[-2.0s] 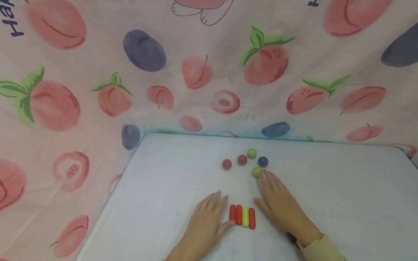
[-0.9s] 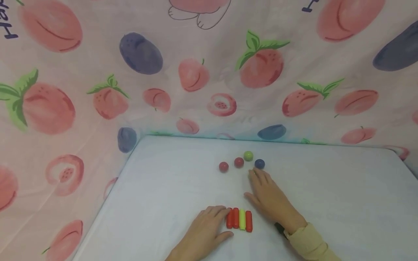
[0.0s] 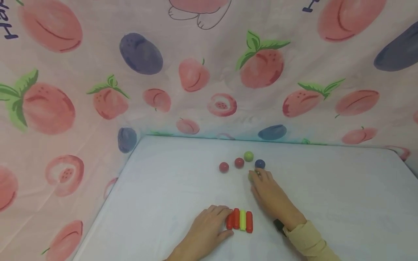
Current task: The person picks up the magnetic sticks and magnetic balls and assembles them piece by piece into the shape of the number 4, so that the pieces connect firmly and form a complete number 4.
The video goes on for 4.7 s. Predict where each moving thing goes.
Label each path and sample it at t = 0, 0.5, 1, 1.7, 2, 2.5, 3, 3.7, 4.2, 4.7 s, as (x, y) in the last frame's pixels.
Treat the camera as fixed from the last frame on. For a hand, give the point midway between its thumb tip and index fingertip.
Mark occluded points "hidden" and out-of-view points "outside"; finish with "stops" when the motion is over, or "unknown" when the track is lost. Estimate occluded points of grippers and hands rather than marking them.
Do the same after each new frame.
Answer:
green magnetic ball: (251, 177) (253, 180) (254, 180) (254, 181) (255, 181) (254, 181) (251, 184) (248, 186) (245, 189) (244, 191)
red magnetic stick: (230, 219) (230, 220) (229, 221) (226, 217) (225, 216) (223, 212) (223, 203) (226, 197) (229, 193) (231, 194)
left hand: (233, 222) (233, 223) (232, 223) (227, 221) (226, 219) (223, 214) (221, 205) (226, 198) (228, 195) (229, 195)
right hand: (251, 181) (253, 182) (253, 182) (254, 183) (255, 183) (255, 182) (250, 185) (248, 188) (244, 191) (242, 194)

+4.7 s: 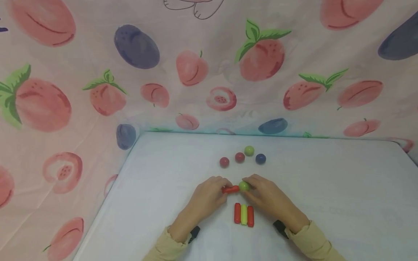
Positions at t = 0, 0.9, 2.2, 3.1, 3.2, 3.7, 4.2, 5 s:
left hand: (230, 191) (231, 189) (225, 176) (221, 164) stops

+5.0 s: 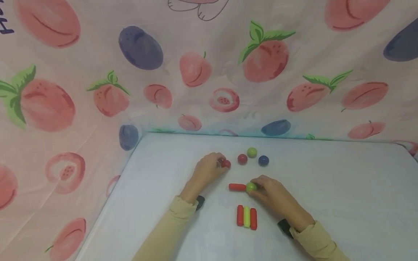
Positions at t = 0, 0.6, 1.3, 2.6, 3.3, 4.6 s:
red magnetic ball: (226, 165) (221, 170) (218, 174) (222, 184) stops
left hand: (227, 164) (223, 170) (220, 174) (223, 184) stops

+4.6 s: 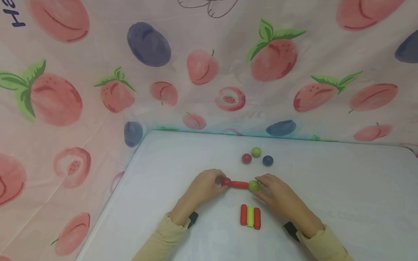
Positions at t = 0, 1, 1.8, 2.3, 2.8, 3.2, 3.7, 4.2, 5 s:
red magnetic stick: (257, 218) (257, 218) (257, 218) (257, 218) (257, 211) (254, 203) (250, 196) (247, 188) (241, 179)
right hand: (254, 188) (258, 209) (255, 221) (256, 221) (256, 212) (253, 203) (250, 197) (245, 190) (241, 181)

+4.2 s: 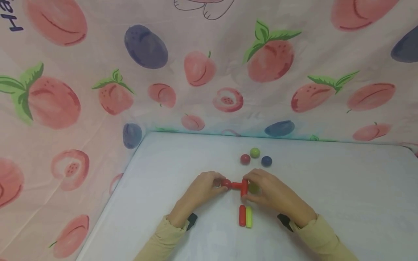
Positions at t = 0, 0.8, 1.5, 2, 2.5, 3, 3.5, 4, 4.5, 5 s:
red magnetic stick: (245, 189) (240, 180) (235, 173) (231, 172) stops
right hand: (244, 191) (239, 181) (235, 175) (230, 173) (229, 173) (228, 173) (229, 174) (229, 174) (230, 173) (233, 174)

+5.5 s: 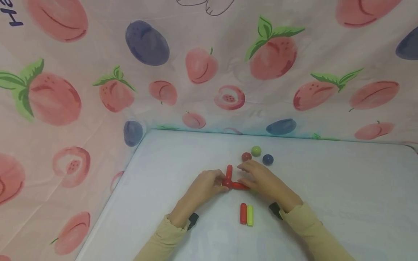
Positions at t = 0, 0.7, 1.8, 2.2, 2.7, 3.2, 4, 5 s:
yellow-green magnetic stick: (250, 215) (250, 215) (250, 215) (250, 215) (250, 216) (250, 216) (250, 212) (252, 196)
right hand: (239, 176) (243, 185) (249, 204) (250, 210) (248, 217) (249, 217) (249, 214) (250, 197)

